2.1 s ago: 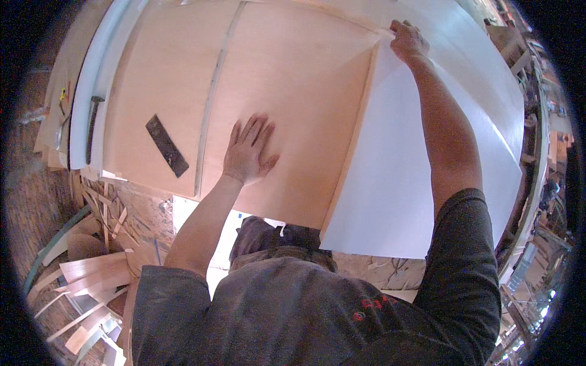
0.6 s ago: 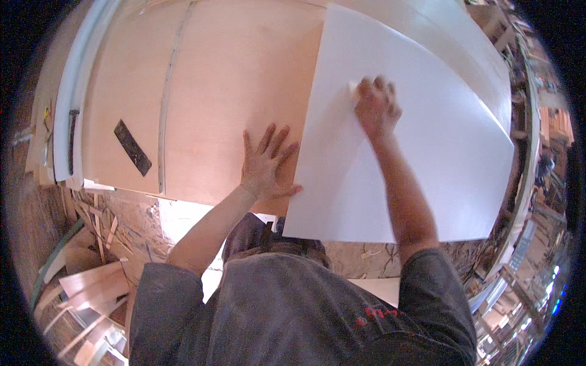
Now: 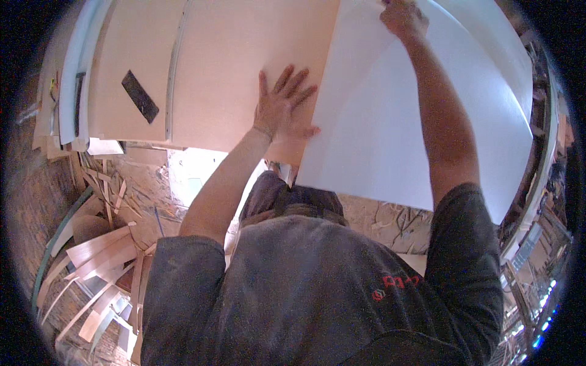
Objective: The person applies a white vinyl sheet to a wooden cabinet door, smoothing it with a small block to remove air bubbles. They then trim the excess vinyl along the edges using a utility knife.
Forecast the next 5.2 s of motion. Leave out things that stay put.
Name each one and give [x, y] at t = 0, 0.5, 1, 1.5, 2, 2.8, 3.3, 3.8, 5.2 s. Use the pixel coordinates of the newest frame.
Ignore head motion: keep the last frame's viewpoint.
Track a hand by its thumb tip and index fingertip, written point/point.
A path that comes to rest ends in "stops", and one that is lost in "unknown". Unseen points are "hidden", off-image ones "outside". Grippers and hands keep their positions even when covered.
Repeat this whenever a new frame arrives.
small wooden block: [385, 4] [340, 185] [328, 159] [467, 191] [500, 205] [416, 149] [502, 177] [444, 110] [523, 124]
left hand: [317, 130]/[314, 86] [309, 109]/[304, 65] [382, 98]/[383, 58] [351, 88]/[355, 54] [334, 86]/[322, 46] [336, 85]/[345, 50] [330, 91]/[334, 56] [421, 87]/[412, 58] [408, 96]/[407, 63]
right hand: [394, 12]/[389, 5] [333, 193]/[342, 185] [333, 162]/[342, 156] [467, 196]/[469, 195] [500, 207]/[500, 207] [422, 149]/[428, 143] [501, 177]/[503, 177] [452, 119]/[453, 109] [524, 124]/[525, 124]

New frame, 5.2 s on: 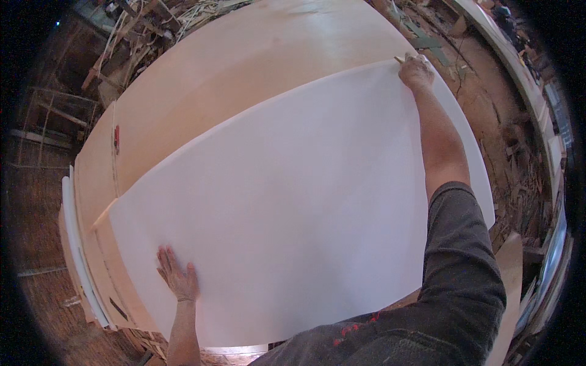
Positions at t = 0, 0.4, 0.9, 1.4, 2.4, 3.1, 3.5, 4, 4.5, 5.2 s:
small wooden block: [402, 60] [398, 67] [415, 57] [241, 101] [190, 256] [163, 235] [205, 251] [149, 238] [129, 195] [204, 335]
left hand: [192, 260]/[168, 245] [188, 261]/[165, 247] [194, 263]/[169, 247] [217, 261]/[188, 239] [194, 309]/[169, 293] [193, 308]/[165, 290] [190, 327]/[172, 310] [186, 328]/[185, 317] [182, 329]/[184, 321] [165, 333]/[164, 322]
right hand: [400, 59]/[404, 55] [392, 72]/[396, 62] [405, 69]/[410, 66] [247, 104]/[249, 93] [190, 258]/[183, 247] [162, 243]/[165, 234] [198, 262]/[201, 256] [146, 244]/[145, 240] [129, 199]/[127, 195] [199, 346]/[195, 340]

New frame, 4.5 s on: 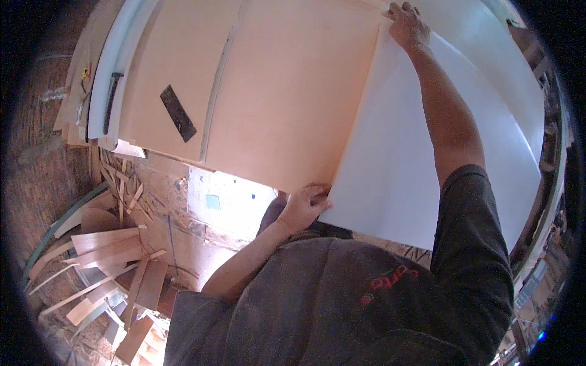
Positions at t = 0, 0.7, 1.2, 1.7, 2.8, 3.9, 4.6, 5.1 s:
small wooden block: [389, 14] [330, 220] [285, 121] [295, 130] stops
dark flat metal blade: [179, 113] [179, 113] [179, 113] [174, 106] [308, 265] [334, 251] [309, 239] [308, 241]
white vinyl-covered door panel: [435, 146] [435, 146] [435, 146] [435, 146] [435, 146] [419, 165] [413, 176] [410, 197]
left hand: [331, 204]/[329, 192] [267, 196]/[265, 175] [208, 209]/[205, 200] [197, 210]/[193, 205] [304, 151]/[304, 140] [391, 194]/[398, 171] [369, 199]/[403, 190] [332, 211]/[327, 206]
right hand: [394, 19]/[392, 13] [326, 234]/[327, 224] [286, 125]/[283, 101] [196, 119]/[196, 98] [310, 241]/[311, 238] [346, 224]/[347, 220] [305, 221]/[314, 216] [301, 229]/[300, 212]

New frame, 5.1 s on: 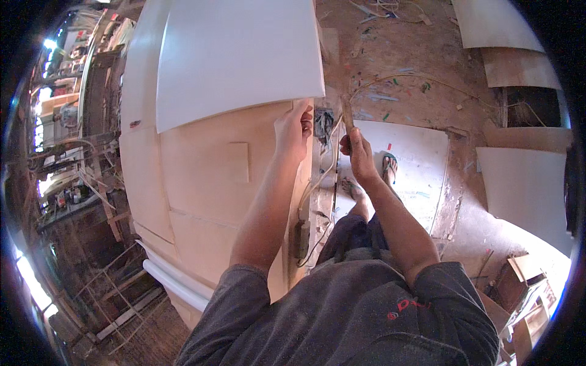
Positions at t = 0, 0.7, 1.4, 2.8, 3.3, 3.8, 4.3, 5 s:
dark flat metal blade: [348, 119] [325, 116] [322, 115] [322, 114] [321, 112] [325, 109] [325, 109] [323, 104]
left hand: [306, 103]/[308, 110] [312, 93]/[311, 96] [312, 94]/[313, 94] [314, 95]/[321, 97] [316, 95]/[321, 95] [316, 95]/[320, 95] [315, 95]/[319, 93] [314, 96]/[313, 96]
right hand: [354, 129]/[341, 134] [328, 128]/[334, 111] [326, 127]/[332, 108] [319, 130]/[325, 119] [317, 127]/[326, 119] [322, 123]/[330, 116] [321, 122]/[328, 116] [321, 114]/[319, 113]

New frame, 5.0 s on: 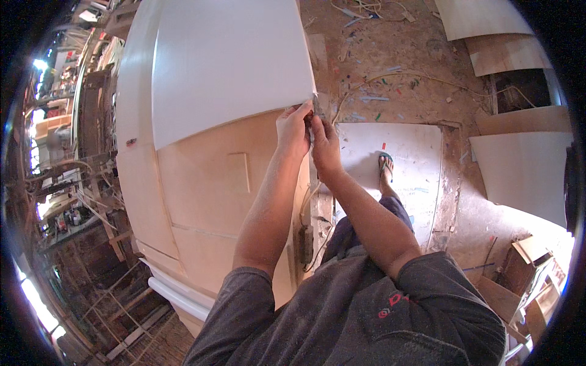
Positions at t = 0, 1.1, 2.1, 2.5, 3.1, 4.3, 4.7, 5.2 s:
dark flat metal blade: [317, 110] [326, 118] [323, 115] [323, 109] [322, 86] [310, 29] [299, 2] outside
white vinyl-covered door panel: [232, 53] [235, 56] [234, 65] [234, 66] [229, 61] [223, 34] [229, 25] [232, 25]
left hand: [308, 102]/[307, 103] [260, 67]/[234, 59] [263, 67]/[235, 58] [264, 67]/[237, 58] [265, 66]/[238, 57] [267, 77]/[240, 65] [267, 91]/[240, 75] [271, 102]/[244, 81]
right hand: [316, 120]/[314, 119] [327, 129]/[330, 120] [322, 130]/[328, 117] [321, 123]/[327, 113] [319, 95]/[321, 92] [306, 32]/[309, 40] [295, 5]/[299, 12] outside

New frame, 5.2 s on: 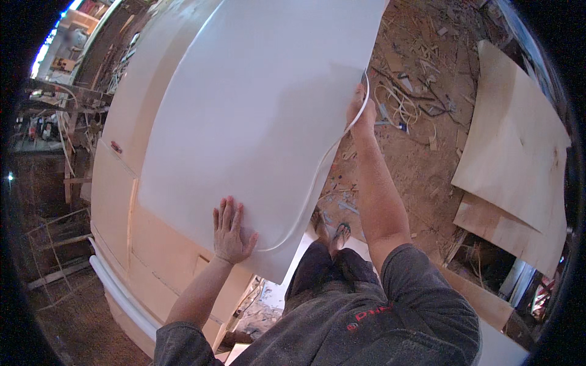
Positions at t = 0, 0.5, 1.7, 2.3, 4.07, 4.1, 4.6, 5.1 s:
dark flat metal blade: [363, 82] [373, 50] [369, 22] [382, 1] outside outside outside outside
white vinyl-covered door panel: [261, 114] [266, 91] [292, 36] [297, 31] outside outside outside outside
left hand: [253, 234]/[239, 203] [253, 233]/[238, 205] [324, 78]/[292, 61] [327, 90]/[297, 66] outside outside outside outside
right hand: [360, 85]/[354, 94] [367, 50]/[362, 59] [365, 24]/[363, 32] outside/[376, 6] outside outside outside outside

